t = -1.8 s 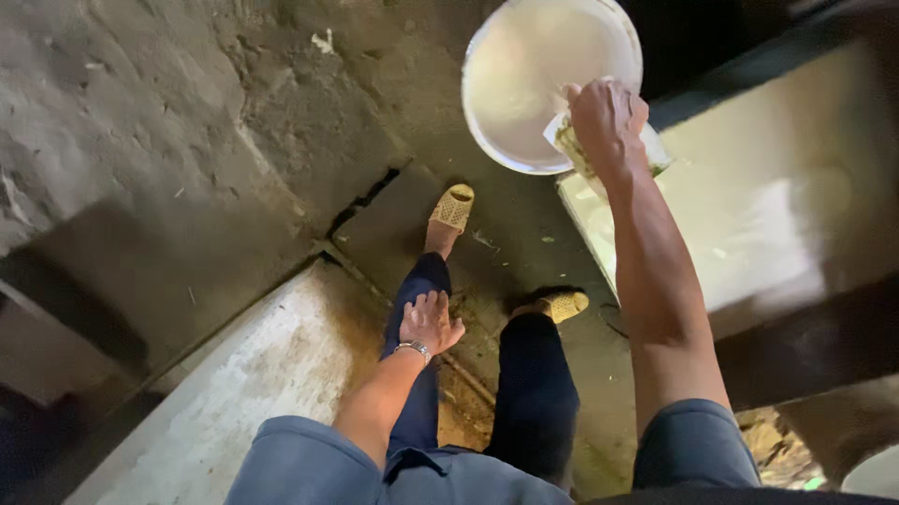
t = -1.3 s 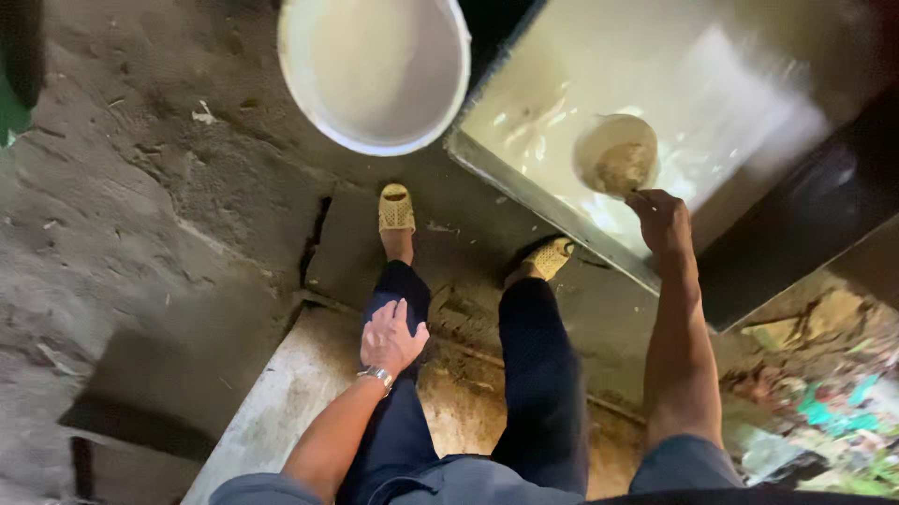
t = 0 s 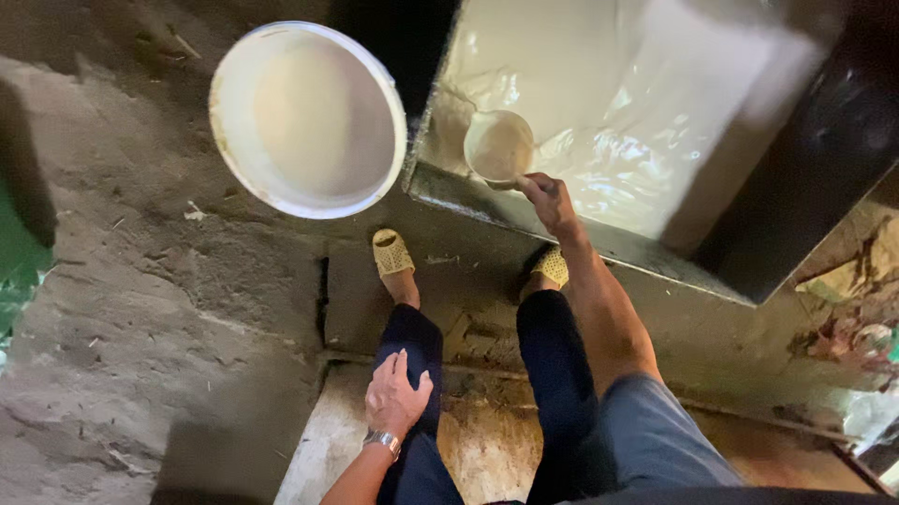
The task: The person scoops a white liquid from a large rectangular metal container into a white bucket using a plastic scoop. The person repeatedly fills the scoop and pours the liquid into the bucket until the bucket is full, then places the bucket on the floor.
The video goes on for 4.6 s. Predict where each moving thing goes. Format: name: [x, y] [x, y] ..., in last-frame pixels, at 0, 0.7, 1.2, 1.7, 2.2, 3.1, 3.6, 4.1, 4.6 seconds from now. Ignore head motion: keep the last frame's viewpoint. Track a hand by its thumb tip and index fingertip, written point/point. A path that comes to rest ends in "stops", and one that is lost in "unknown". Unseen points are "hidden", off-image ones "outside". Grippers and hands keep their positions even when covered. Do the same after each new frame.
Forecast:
translucent plastic scoop jug: [499, 149] [468, 163] [468, 165] [447, 159] [473, 131] [555, 165] [518, 147] [491, 170] [483, 170]
left hand: [424, 374]/[401, 351] [443, 357]/[419, 339] [451, 355]/[427, 336] [455, 354]/[431, 336] [443, 360]/[419, 342] [425, 381]/[401, 356] [435, 373]/[410, 353] [453, 364]/[427, 345] [459, 359]/[435, 340]
right hand: [522, 179]/[514, 182] [500, 166]/[507, 173] [473, 148]/[477, 142] [382, 115]/[414, 114] [521, 160]/[526, 154] [539, 179]/[550, 182] [538, 176]/[534, 178] [530, 182]/[533, 185] [483, 157]/[508, 159]

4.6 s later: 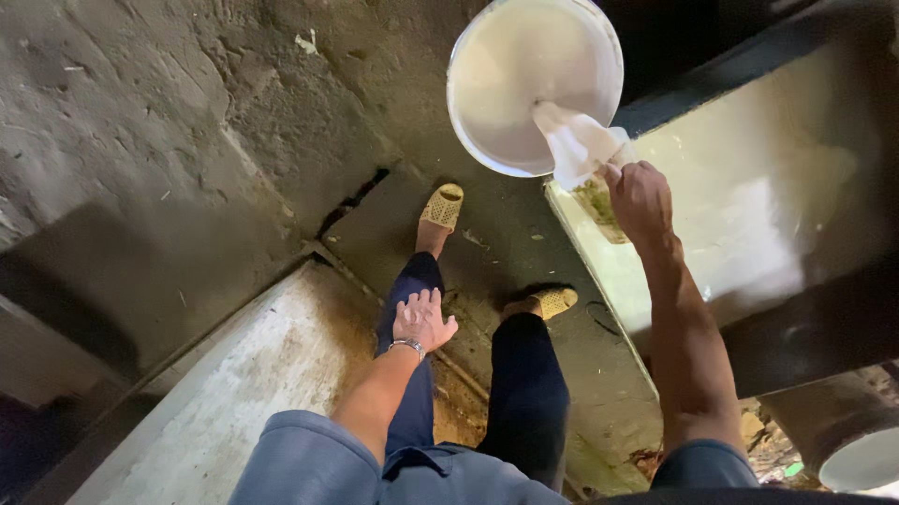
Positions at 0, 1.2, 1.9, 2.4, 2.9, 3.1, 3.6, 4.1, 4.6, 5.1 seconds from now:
translucent plastic scoop jug: [594, 180] [654, 219] [612, 249] [612, 194] [607, 190] [599, 185] [604, 186] [595, 178] [672, 237] [666, 284]
left hand: [450, 319]/[433, 290] [434, 321]/[419, 289] [437, 329]/[428, 292] [436, 329]/[423, 295] [450, 328]/[433, 298] [456, 329]/[440, 299] [463, 332]/[445, 303] [461, 333]/[442, 303] [450, 328]/[435, 296] [462, 339]/[452, 301]
right hand: [606, 170]/[619, 185] [656, 262]/[654, 259] [591, 250]/[595, 253] [605, 230]/[600, 228] [630, 221]/[628, 223] [620, 199]/[626, 206] [611, 171]/[623, 173] [573, 116]/[587, 130] [669, 273]/[668, 286] [638, 284]/[644, 285]

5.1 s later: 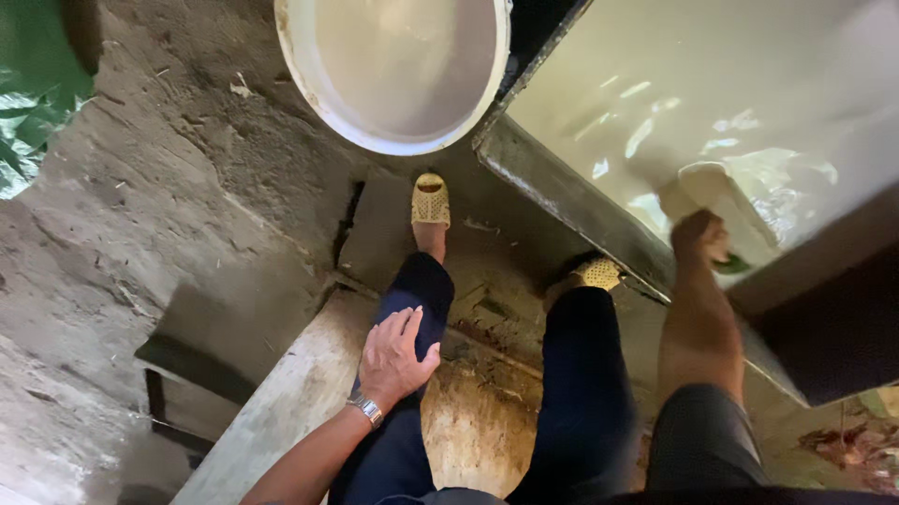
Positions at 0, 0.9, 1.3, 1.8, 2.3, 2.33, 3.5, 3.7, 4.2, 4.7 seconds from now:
translucent plastic scoop jug: [722, 212] [615, 139] [604, 132] [587, 134] [573, 117] [570, 115] [482, 9] [471, 7] outside [474, 12]
left hand: [434, 348]/[416, 310] [452, 349]/[432, 314] [458, 321]/[441, 293] [388, 326]/[375, 317] [385, 332]/[380, 328] [386, 332]/[381, 327] [384, 368]/[391, 363] [363, 376]/[367, 362] [372, 351]/[371, 346] [351, 325]/[370, 328]
right hand: [684, 222]/[694, 220] [627, 196]/[625, 187] [637, 168]/[643, 169] [594, 140]/[597, 134] [559, 88]/[570, 88] [555, 87]/[567, 86] outside outside outside outside

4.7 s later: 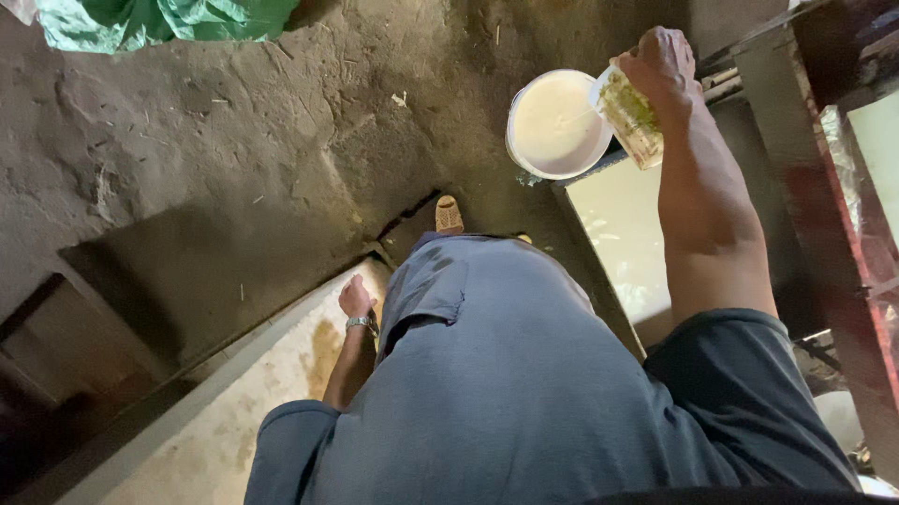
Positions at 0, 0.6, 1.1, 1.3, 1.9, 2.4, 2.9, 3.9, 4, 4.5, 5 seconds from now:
translucent plastic scoop jug: [634, 116] [648, 108] [637, 78] [635, 73] [614, 89] [590, 80] [614, 149] [510, 160] [490, 134] outside outside
left hand: [356, 271]/[366, 283] [353, 270]/[362, 280] [362, 282]/[361, 278] [370, 291]/[362, 283] [355, 268]/[357, 272] [335, 238]/[339, 250] [331, 194]/[330, 196] [250, 284]/[259, 291] [228, 266]/[241, 275] [109, 168]/[118, 171] [52, 72]/[58, 87]
right hand: [624, 57]/[640, 60] [610, 64]/[623, 63] [567, 46]/[581, 45] [559, 41]/[573, 40] [566, 48]/[580, 50] [599, 69]/[610, 81] [628, 184]/[619, 202] [516, 160]/[517, 167] [499, 132]/[500, 140] [343, 7]/outside outside

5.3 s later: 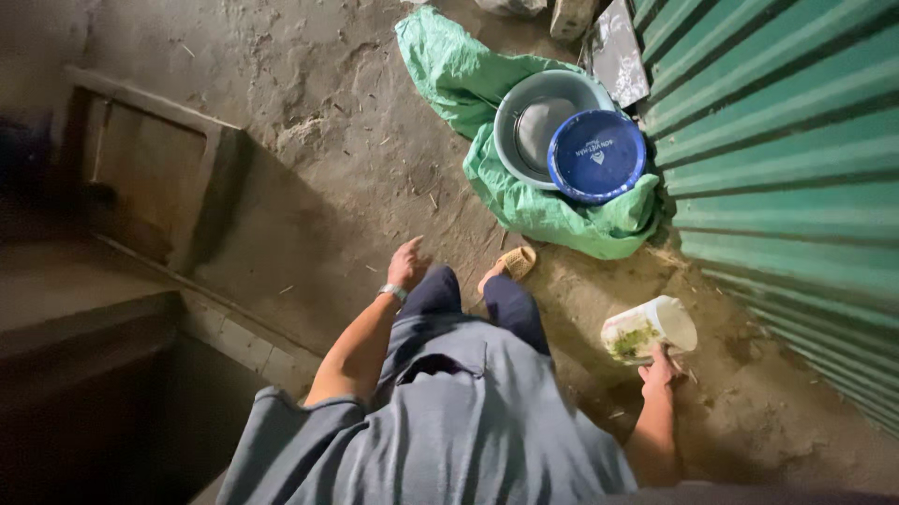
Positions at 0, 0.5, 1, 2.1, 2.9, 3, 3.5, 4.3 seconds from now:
translucent plastic scoop jug: [649, 331] [639, 298] [622, 351] [596, 222] [675, 297] [678, 301] [644, 366] [591, 319]
metal mesh strainer: [545, 130] [545, 130] [512, 87] [537, 92] [714, 182] [727, 193] [740, 280] [720, 301]
left hand: [432, 255]/[423, 235] [451, 114]/[461, 88] [430, 55]/[432, 40] [471, 219]/[468, 219] [637, 302]/[617, 306] [637, 308]/[622, 312] [655, 340]/[637, 344] [635, 321]/[627, 294]
right hand: [656, 324]/[662, 329] [641, 317]/[645, 314] [622, 341]/[624, 346] [588, 250]/[590, 248] [631, 311]/[638, 317] [636, 316]/[641, 319] [626, 382]/[650, 385] [403, 463]/[394, 459]

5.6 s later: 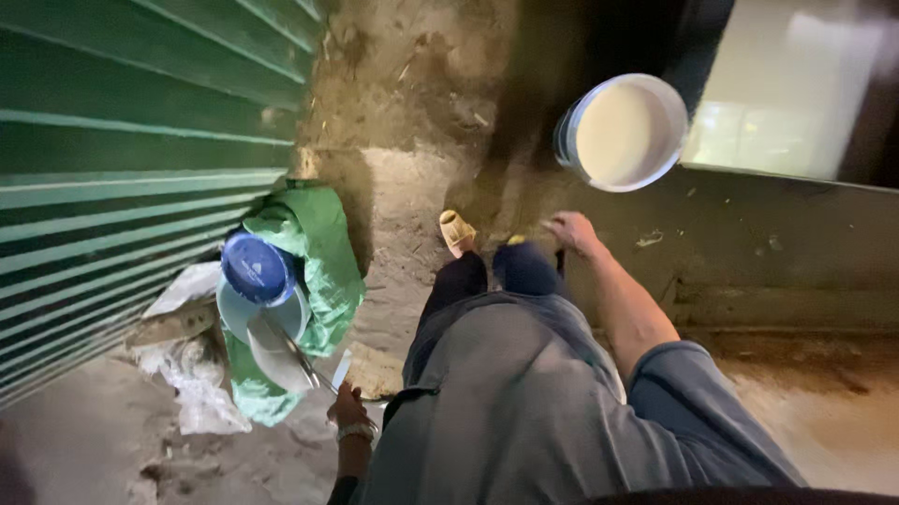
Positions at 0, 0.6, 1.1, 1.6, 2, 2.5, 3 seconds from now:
translucent plastic scoop jug: [372, 373] [435, 336] [454, 326] [484, 330] [492, 367] [536, 456] [540, 464]
white bucket with wire handle: [622, 132] [622, 132] [667, 79] [652, 73] [649, 111] [628, 168] [584, 196]
metal mesh strainer: [281, 351] [351, 316] [378, 307] [406, 315] [404, 366] [443, 485] outside
left hand: [342, 373]/[352, 385] [406, 338]/[418, 350] [429, 318]/[442, 329] [440, 330]/[454, 342] [469, 383]/[487, 396] [524, 474]/[540, 488] [542, 488]/[552, 491]
right hand: [542, 220]/[548, 220] [541, 109]/[542, 107] [570, 94]/[578, 84] [605, 80]/[618, 68] [650, 149]/[662, 132] [634, 197]/[643, 185] [595, 207]/[588, 192]

